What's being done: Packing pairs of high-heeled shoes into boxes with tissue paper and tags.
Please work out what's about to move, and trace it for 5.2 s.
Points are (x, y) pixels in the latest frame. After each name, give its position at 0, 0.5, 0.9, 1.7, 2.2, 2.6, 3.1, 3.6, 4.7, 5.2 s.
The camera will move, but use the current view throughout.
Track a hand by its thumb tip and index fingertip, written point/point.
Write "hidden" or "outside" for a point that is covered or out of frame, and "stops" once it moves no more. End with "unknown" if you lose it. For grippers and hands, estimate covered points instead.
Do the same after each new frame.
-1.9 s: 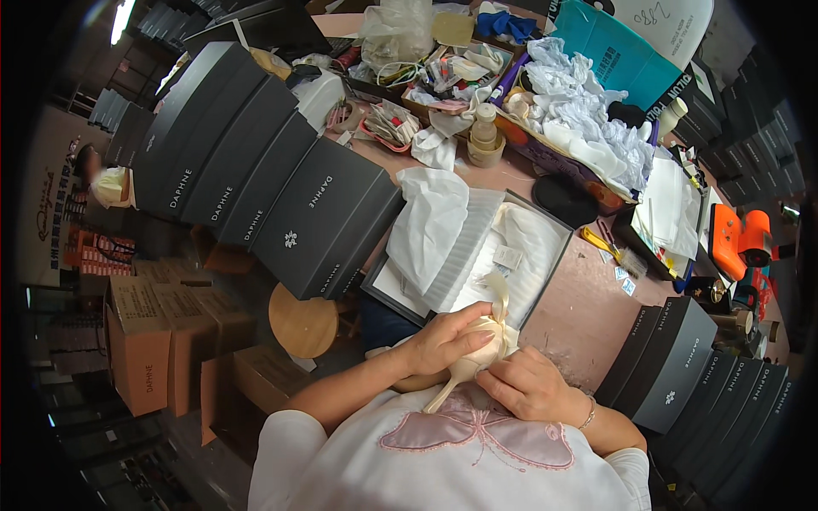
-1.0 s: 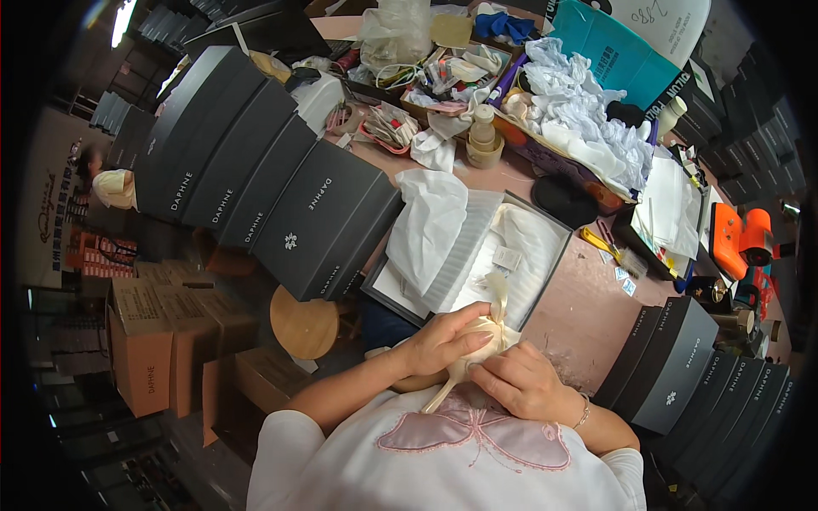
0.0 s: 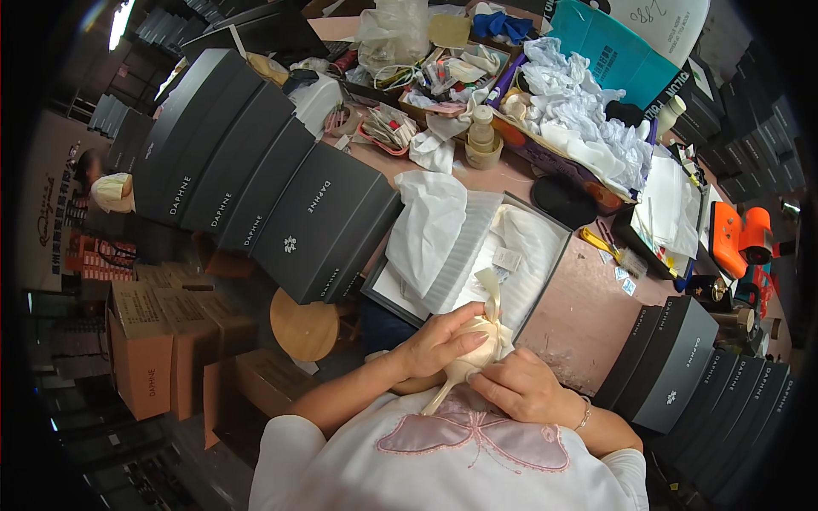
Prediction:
cream satin high-heeled shoe with bow: (477, 347) (474, 346) (471, 348) (473, 342) (475, 341) (443, 301) (429, 298) (413, 291) (409, 230) (419, 253)
small off-white wiping cloth: hidden hidden hidden hidden hidden (498, 356) (466, 360) (467, 348) (528, 129) (524, 132)
left hand: (482, 338)/(496, 315) (479, 335)/(492, 312) (476, 335)/(490, 310) (476, 334)/(489, 310) (479, 333)/(493, 310) (445, 285)/(453, 243) (421, 276)/(426, 229) (403, 265)/(400, 221) (430, 251)/(418, 203) (435, 303)/(439, 276)
right hand: (486, 392)/(473, 377) (491, 393)/(479, 377) (486, 387)/(471, 373) (486, 386)/(474, 370) (485, 385)/(475, 369) (502, 356)/(500, 346) (477, 354)/(476, 341) (482, 327)/(480, 315) (538, 118)/(542, 104) (521, 288)/(522, 276)

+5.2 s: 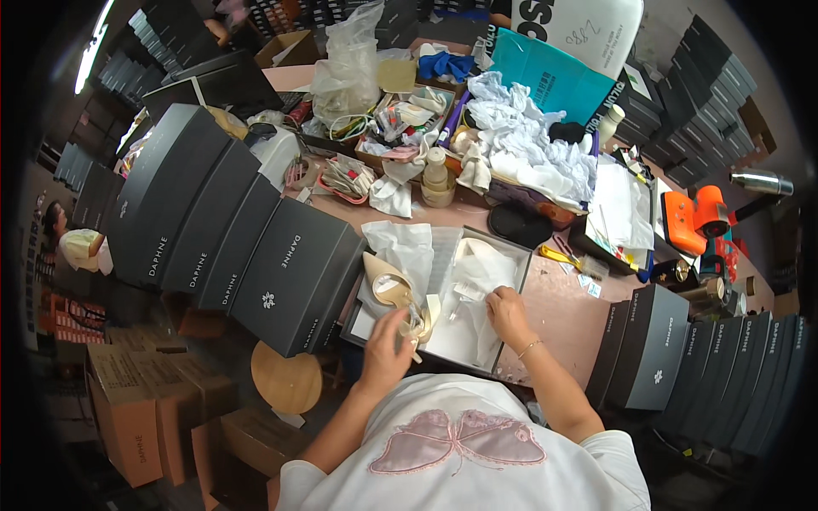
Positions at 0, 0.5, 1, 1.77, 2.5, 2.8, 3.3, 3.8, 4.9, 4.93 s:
cream satin high-heeled shoe with bow: hidden (474, 254) (477, 252) (465, 363) (483, 398) (578, 338) (491, 340) (450, 341) (445, 343) (443, 343)
white translucent shoe bag: (483, 284) (492, 291) (477, 293) (424, 282) (472, 290) (453, 272) stops
crumpled white tissue wad: hidden hidden hidden hidden (494, 400) (576, 364) (497, 318) (458, 332) (475, 317) (475, 317)
left hand: (415, 340)/(415, 315) (506, 339)/(499, 320) (519, 393)/(527, 382) (443, 311)/(448, 301) (420, 204)/(445, 202) (504, 298)/(489, 297) (482, 343)/(494, 337) (446, 352)/(449, 328) (411, 326)/(446, 325) (409, 325)/(446, 321)
right hand: (491, 312)/(491, 301) (524, 328)/(527, 313) (482, 287)/(491, 265) (489, 378)/(488, 347) (504, 426)/(508, 397) (561, 398)/(580, 379) (516, 342)/(520, 314) (453, 340)/(469, 319) (464, 334)/(466, 318) (448, 343)/(448, 321)

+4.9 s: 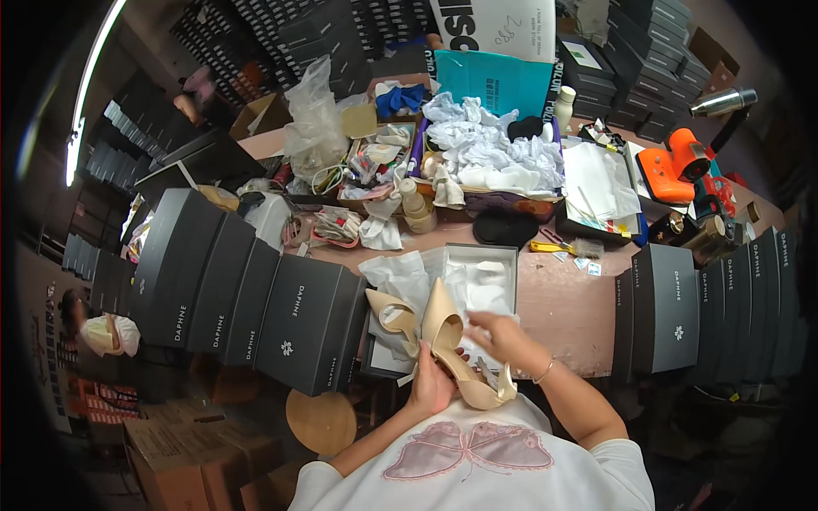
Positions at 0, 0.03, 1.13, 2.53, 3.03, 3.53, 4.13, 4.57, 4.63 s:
cream satin high-heeled shoe with bow: (454, 351) (450, 351) (446, 364) (480, 355) (465, 359) (459, 376) (457, 341) (463, 342) (466, 347)
white pointed toe insert: (491, 271) (491, 271) (491, 271) (491, 271) (491, 271) (491, 271) (467, 255) (447, 302) (451, 304)
left hand: (417, 342)/(452, 336) (415, 340)/(451, 332) (413, 275)/(421, 279) (451, 288)/(459, 287) (441, 289)/(449, 278) (433, 294)/(445, 292) (424, 323)/(458, 325) (435, 323)/(463, 321) (447, 328)/(466, 326)
right hand: (468, 339)/(468, 324) (454, 350)/(452, 331) (395, 323)/(399, 293) (453, 320)/(454, 307) (448, 324)/(441, 306) (429, 337)/(430, 335) (474, 265)/(474, 264) (476, 331)/(472, 324) (475, 332)/(469, 324)

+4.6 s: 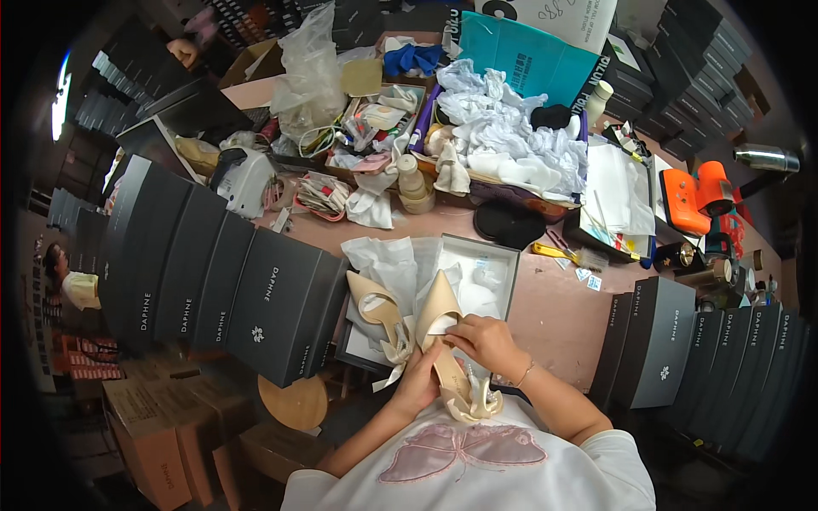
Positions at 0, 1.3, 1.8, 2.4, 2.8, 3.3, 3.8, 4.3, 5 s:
cream satin high-heeled shoe with bow: (381, 312) (381, 312) (381, 312) (389, 317) (384, 311) (337, 302) (464, 429) (491, 441) (434, 388)
cream satin high-heeled shoe with bow: (449, 356) (454, 354) (473, 360) (524, 333) (525, 328) (572, 347) (511, 411) (523, 425) (488, 389)
crumpled white tissue wad: hidden (451, 335) (485, 335) (537, 315) (532, 310) hidden hidden hidden hidden
left hand: (431, 335)/(451, 332) (431, 334)/(448, 322) (460, 339)/(481, 340) (364, 317)/(362, 303) (389, 333)/(398, 310) (357, 338)/(359, 321) (448, 451)/(451, 443) (475, 461)/(485, 450) (419, 417)/(427, 412)
right hand: (460, 342)/(456, 332) (459, 343)/(457, 327) (478, 340)/(498, 307) (541, 315)/(549, 299) (530, 349)/(525, 324) (533, 379)/(532, 372) (485, 460)/(481, 449) (504, 468)/(496, 457) (462, 432)/(453, 426)

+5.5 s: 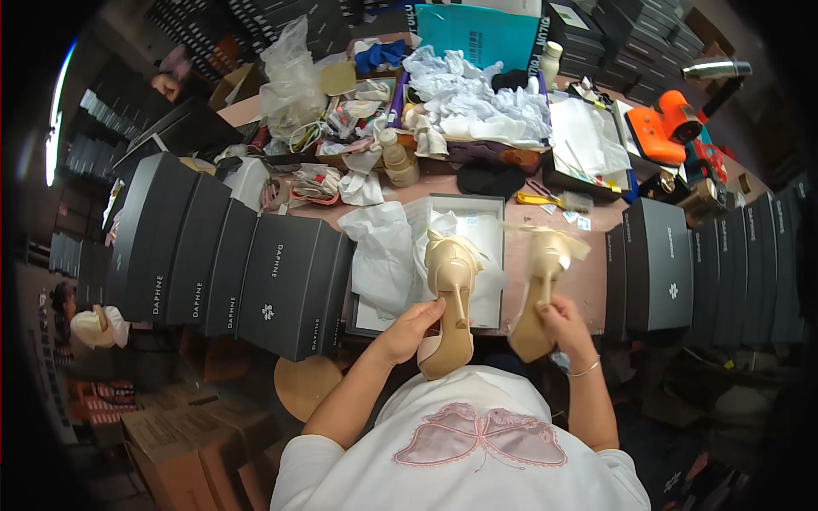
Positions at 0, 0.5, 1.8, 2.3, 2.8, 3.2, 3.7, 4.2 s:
cream satin high-heeled shoe with bow: (449, 304) (507, 316) (535, 289) (539, 281) hidden hidden hidden hidden
cream satin high-heeled shoe with bow: (541, 295) (556, 256) (587, 287) (587, 287) (551, 280) (496, 271) (474, 352) (491, 276)
white translucent shoe bag: (437, 234) (437, 234) (508, 220) (551, 260) (641, 320) (587, 267) (581, 260) (581, 260)
white translucent shoe bag: (380, 255) (380, 255) (380, 255) (380, 255) (380, 255) (380, 255) (380, 255) (373, 209)
crumpled white tissue wad: hidden hidden hidden hidden hidden (487, 296) (447, 339) hidden
left hand: (443, 300)/(467, 313) (493, 344)/(487, 332) (508, 282)/(519, 265) (534, 351)/(559, 336) (561, 273)/(546, 271) (500, 266)/(506, 257) (442, 283)/(445, 264) (404, 240)/(400, 243)
right hand: (536, 305)/(529, 311) (541, 293)/(527, 283) (553, 298)/(538, 277) (526, 293)/(533, 271) (589, 375)/(597, 350) (562, 324)/(561, 307) (549, 374)/(524, 356) (576, 267)/(525, 278)

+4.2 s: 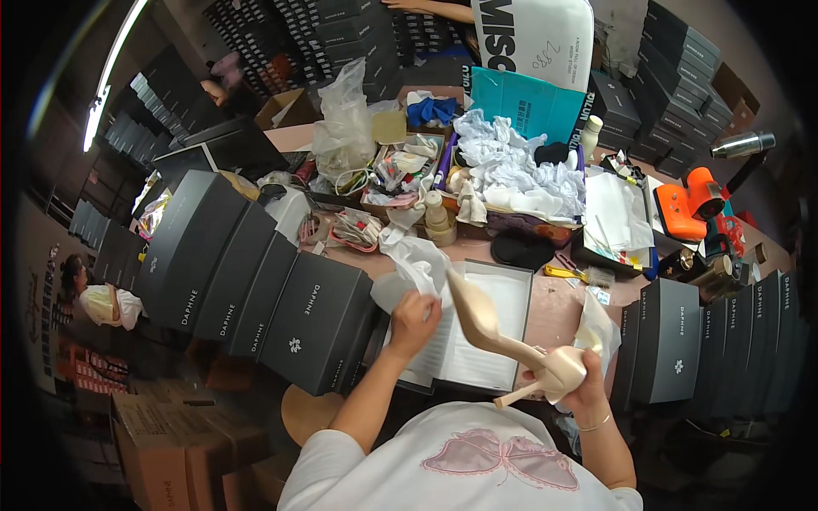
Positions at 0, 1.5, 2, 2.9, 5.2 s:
cream satin high-heeled shoe with bow: (514, 347) (526, 319) (515, 326) hidden hidden
white translucent shoe bag: (412, 268) (519, 289) (504, 326) (493, 359) (481, 338)
left hand: (437, 302)/(433, 305) (505, 374)/(513, 366) (456, 359)/(460, 339) (460, 351)/(497, 355) (441, 328)/(471, 331)
right hand: (591, 348)/(545, 353) (515, 348)/(517, 331) (498, 360)/(495, 342) (539, 380)/(523, 344) (502, 419)/(491, 401)

